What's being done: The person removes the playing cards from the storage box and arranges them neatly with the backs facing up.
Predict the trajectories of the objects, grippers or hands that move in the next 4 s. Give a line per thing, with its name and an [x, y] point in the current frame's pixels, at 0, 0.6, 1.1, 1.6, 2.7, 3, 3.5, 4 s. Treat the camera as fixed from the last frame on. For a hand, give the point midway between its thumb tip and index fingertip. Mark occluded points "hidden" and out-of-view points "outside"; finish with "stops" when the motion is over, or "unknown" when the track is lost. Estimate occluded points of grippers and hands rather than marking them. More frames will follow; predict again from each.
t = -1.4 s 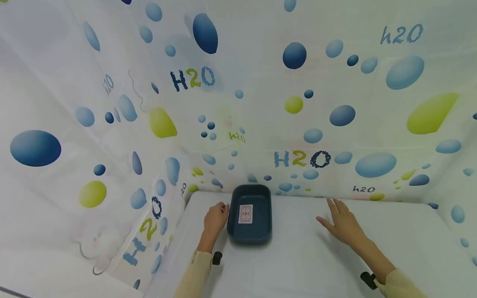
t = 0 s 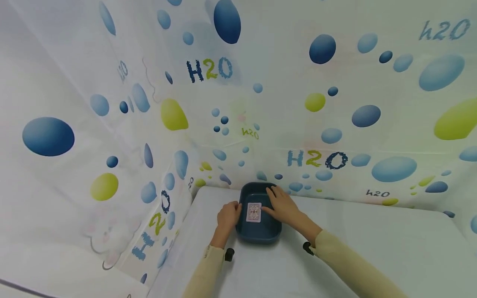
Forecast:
red-backed playing card: [254, 212] [253, 212] [254, 212] [253, 210] [283, 216] [295, 218] [306, 225] [306, 225]
right hand: [259, 198] [247, 205] [249, 209] [248, 202] [278, 209] [290, 211] [300, 218] [299, 221]

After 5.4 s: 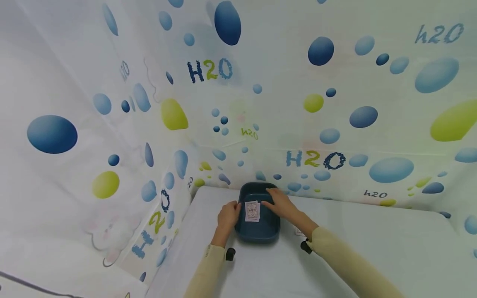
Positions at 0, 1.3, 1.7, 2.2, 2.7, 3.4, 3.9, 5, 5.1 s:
red-backed playing card: [252, 210] [254, 208] [261, 206] [296, 210] [311, 217] [323, 225] stops
right hand: [259, 196] [251, 204] [259, 200] [293, 204] [307, 212] [317, 222] [318, 221] [265, 195] [260, 196]

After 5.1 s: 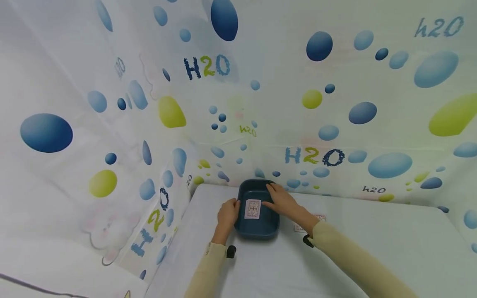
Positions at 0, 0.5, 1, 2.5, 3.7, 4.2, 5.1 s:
red-backed playing card: [253, 209] [252, 209] [252, 209] [271, 207] [317, 215] [328, 221] [341, 227]
right hand: [259, 193] [245, 200] [248, 206] [267, 200] [311, 209] [322, 216] [335, 221]

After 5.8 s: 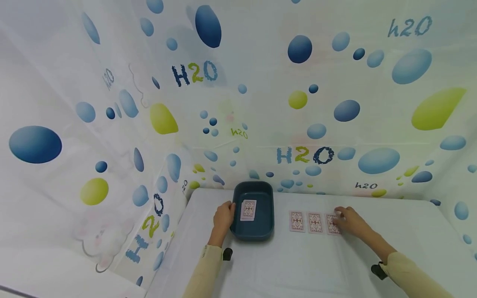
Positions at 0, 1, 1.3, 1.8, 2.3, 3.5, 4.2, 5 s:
red-backed playing card: [249, 209] [249, 209] [249, 209] [249, 209] [247, 209] [247, 208] [264, 211] [307, 212]
right hand: [329, 215] [293, 200] [280, 198] [256, 196] [244, 204] [244, 203] [260, 203] [302, 205]

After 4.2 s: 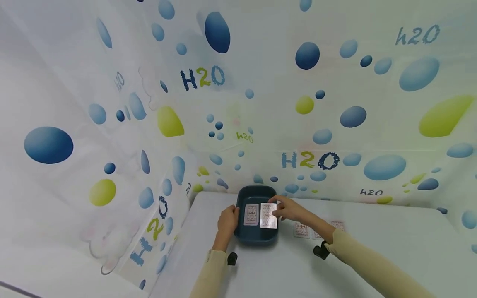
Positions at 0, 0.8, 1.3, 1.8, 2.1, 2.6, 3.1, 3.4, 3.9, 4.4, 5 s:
red-backed playing card: [269, 215] [312, 217] [335, 231] [355, 234] stops
right hand: [265, 208] [307, 210] [329, 222] [348, 227] [353, 225] [353, 225] [349, 217] [333, 214] [298, 206] [263, 204] [244, 211]

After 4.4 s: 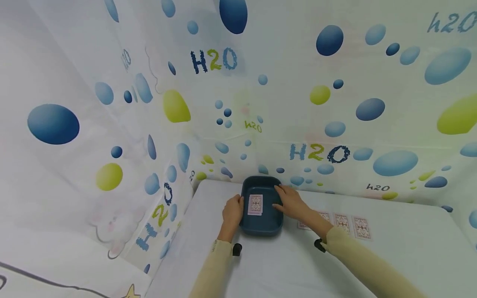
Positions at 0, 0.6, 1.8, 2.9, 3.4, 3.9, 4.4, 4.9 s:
red-backed playing card: [256, 204] [255, 204] [255, 201] [297, 208] [319, 211] [336, 220] [356, 225] [376, 230]
right hand: [269, 196] [248, 201] [252, 196] [292, 202] [314, 205] [330, 212] [350, 218] [370, 223]

